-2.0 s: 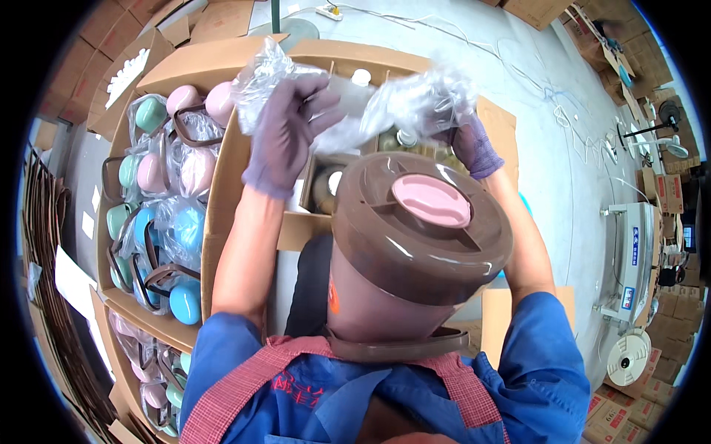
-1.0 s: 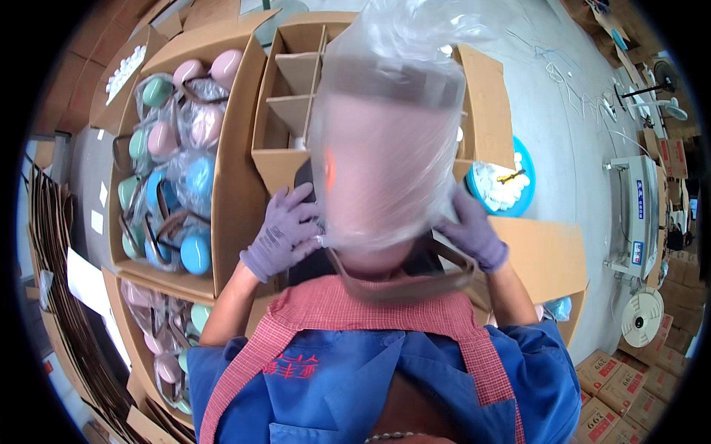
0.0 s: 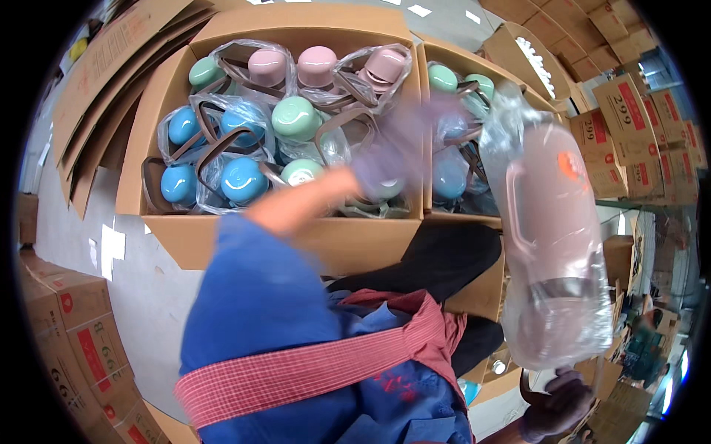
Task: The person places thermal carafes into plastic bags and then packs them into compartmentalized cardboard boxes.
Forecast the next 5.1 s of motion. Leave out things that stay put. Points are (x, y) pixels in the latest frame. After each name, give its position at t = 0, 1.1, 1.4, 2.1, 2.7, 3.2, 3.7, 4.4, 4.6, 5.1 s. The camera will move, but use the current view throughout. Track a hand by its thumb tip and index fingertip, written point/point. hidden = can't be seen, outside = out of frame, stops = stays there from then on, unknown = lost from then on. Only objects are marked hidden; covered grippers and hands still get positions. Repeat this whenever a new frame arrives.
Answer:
pink thermal carafe: (553, 233) (490, 133) (449, 146) (374, 115) (379, 118) stops
clear plastic bag: (550, 228) (483, 131) (438, 140) (358, 127) (363, 136) stops
green thermal carafe: (207, 74) (207, 74) (207, 74) (207, 74) (218, 7) (513, 307) (522, 321) (507, 329) stops
brown carafe base with pink plug: hidden hidden hidden hidden hidden (575, 296) (571, 326) (532, 331) (518, 327) (520, 325)
left hand: (436, 170)/(442, 130) (385, 155)/(386, 150) (359, 96)/(365, 79) (222, 89)/(205, 63) unknown
right hand: (579, 384)/(566, 384) (622, 260)/(605, 284) (599, 233)/(584, 267) (378, 122)/(383, 102) (480, 200)/(478, 187) (576, 292)/(572, 286) (578, 340)/(577, 321) (534, 343)/(537, 335) (526, 352)/(521, 351) (599, 350)/(603, 319)

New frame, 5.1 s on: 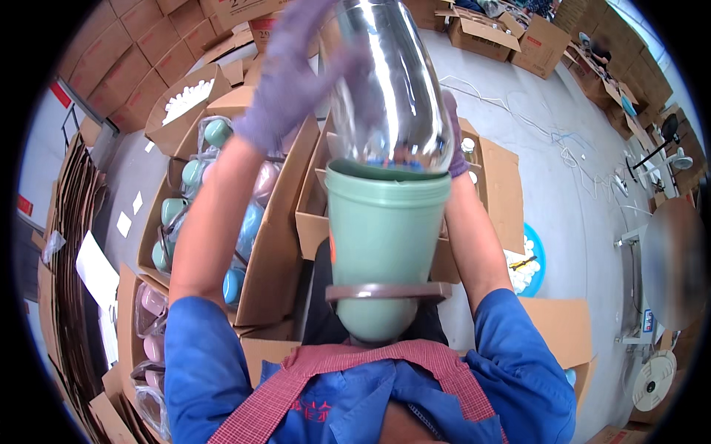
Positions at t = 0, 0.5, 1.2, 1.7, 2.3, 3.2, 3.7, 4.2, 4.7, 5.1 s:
green thermal carafe: (386, 244) (366, 242) (365, 232) (372, 235) (374, 228) (398, 279) (383, 365) (362, 343) (457, 215) (299, 287)
brown carafe base with pink plug: (424, 177) (421, 176) (423, 98) (375, 171) (380, 166) (428, 221) (449, 360) (411, 313) (483, 132) (317, 208)
silver glass liner: (387, 89) (380, 191) (366, 184) hidden hidden hidden hidden hidden hidden hidden
clear plastic bag: hidden hidden hidden hidden hidden hidden (153, 425) (153, 425) (156, 434) (97, 299)
left hand: (353, 49)/outside (375, 200)/(400, 179) (377, 144)/(409, 119) (334, 214)/(364, 151) (326, 143)/(348, 122) (421, 237)/(425, 207) (468, 355)/(481, 324) (417, 301)/(407, 271) (166, 411)/(154, 417) (155, 224)/(156, 206)
right hand: (447, 93)/(396, 87) (407, 181)/(416, 163) (409, 111)/(405, 88) (435, 117)/(374, 134) (437, 117)/(410, 110) (433, 193)/(441, 178) (497, 260)/(497, 246) (463, 223)/(418, 222) (479, 124)/(482, 122) (246, 170)/(241, 155)

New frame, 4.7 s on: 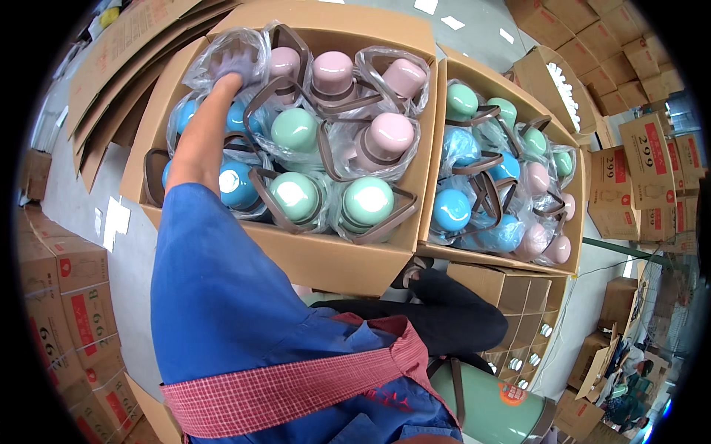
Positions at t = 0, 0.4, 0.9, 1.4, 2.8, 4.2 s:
green thermal carafe: (489, 408) (526, 384) (502, 391) (485, 378) (227, 58) (241, 368)
brown carafe base with pink plug: (542, 424) (561, 388) (542, 380) hidden hidden hidden
clear plastic bag: (226, 58) (608, 185) (552, 364) (520, 372) (239, 80) hidden
green thermal carafe: (294, 130) (294, 130) (294, 130) (294, 130) (294, 130) (617, 340)
clear plastic bag: (291, 151) (291, 151) (291, 151) (291, 151) (291, 151) (517, 325)
left hand: (256, 70)/(243, 49) (605, 268)/(610, 262) (490, 324)/(504, 316) (437, 347)/(458, 341) (254, 75)/(247, 79) unknown
right hand: (546, 419)/(544, 419) (594, 340)/(597, 319) (505, 416)/(508, 415) (397, 408)/(396, 396) (484, 298)/(501, 275) (519, 346)/(530, 336)

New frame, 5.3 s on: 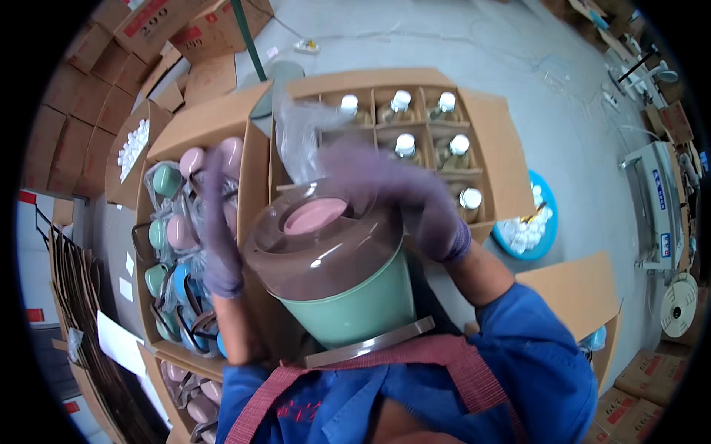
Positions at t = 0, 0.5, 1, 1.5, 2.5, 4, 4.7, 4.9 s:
green thermal carafe: (339, 283) (356, 263) (356, 263) (356, 263) (356, 263) (360, 300) (365, 301) (372, 334)
brown carafe base with pink plug: (322, 231) (316, 219) (288, 159) (290, 164) (293, 174) (341, 241) (341, 229) (361, 273)
silver glass liner: (402, 152) (392, 154) (396, 162) (322, 69) (395, 239) hidden hidden hidden
left hand: (207, 203)/(211, 159) (213, 131)/(269, 110) (226, 142)/(259, 132) (243, 79)/(308, 59) (241, 180)/(245, 172) (362, 349)/(323, 276) (256, 276)/(288, 235) (246, 327)/(283, 288)
right hand: (381, 186)/(338, 166) (373, 129)/(384, 123) (387, 164)/(385, 136) (348, 205)/(302, 149) (291, 174)/(278, 155) (408, 298)/(378, 182) (401, 165)/(340, 173) (398, 279)/(357, 255)

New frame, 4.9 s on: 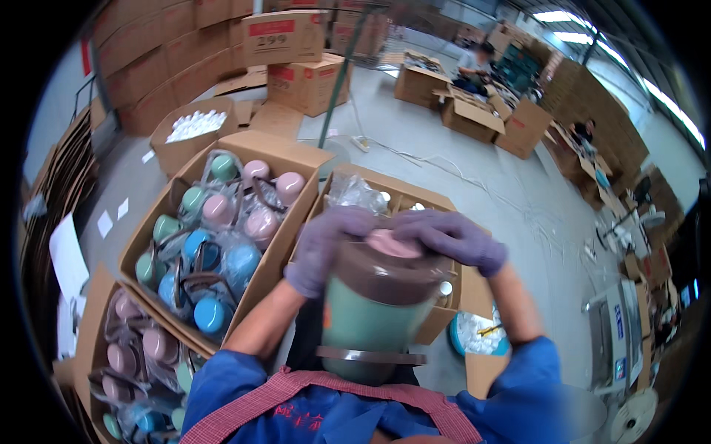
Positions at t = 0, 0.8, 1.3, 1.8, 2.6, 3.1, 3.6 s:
green thermal carafe: (372, 311) (407, 369) (402, 295) (390, 289) (349, 308) (340, 306) (157, 337)
brown carafe base with pink plug: (389, 258) (470, 352) (435, 259) (408, 249) hidden hidden hidden
clear plastic bag: (355, 194) (355, 194) (353, 244) (382, 198) (353, 288) (289, 299) (176, 370)
left hand: (340, 234)/(364, 230) (451, 337)/(447, 331) (361, 194)/(359, 182) (362, 201)/(359, 195) (328, 371)/(323, 346) (329, 301)/(320, 297) (199, 425)/(155, 386)
right hand: (423, 239)/(401, 235) (475, 323)/(470, 305) (435, 220)/(441, 228) (429, 211)/(423, 203) (385, 416)/(377, 402) (400, 355)/(395, 360) (301, 330)/(288, 292)

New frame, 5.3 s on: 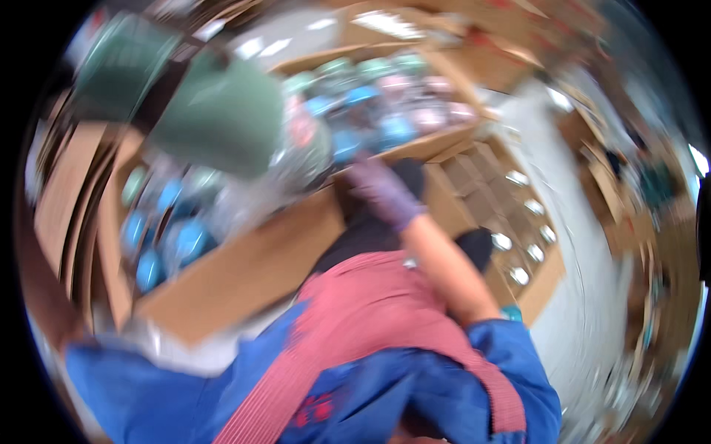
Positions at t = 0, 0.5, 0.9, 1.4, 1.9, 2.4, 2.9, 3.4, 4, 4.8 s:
green thermal carafe: hidden (493, 212) (481, 197) (460, 198) (459, 183) (430, 192) stops
brown carafe base with pink plug: hidden hidden (496, 141) (473, 145) (482, 148) (468, 140) (487, 189) (480, 181) (471, 172) hidden
silver glass liner: (491, 238) (491, 238) (491, 238) (491, 238) (491, 238) (484, 235) (537, 203) (540, 145) (508, 208) (508, 208)
clear plastic bag: hidden (539, 182) (513, 100) (401, 182) stops
right hand: (350, 161)/(352, 144) (538, 144)/(535, 148) (519, 138)/(521, 140) (496, 138)/(494, 149) (525, 148)/(514, 140) (501, 200)/(499, 207) (561, 170)/(565, 163) (569, 163)/(545, 145) (538, 196)/(518, 187) (503, 185)/(500, 182)

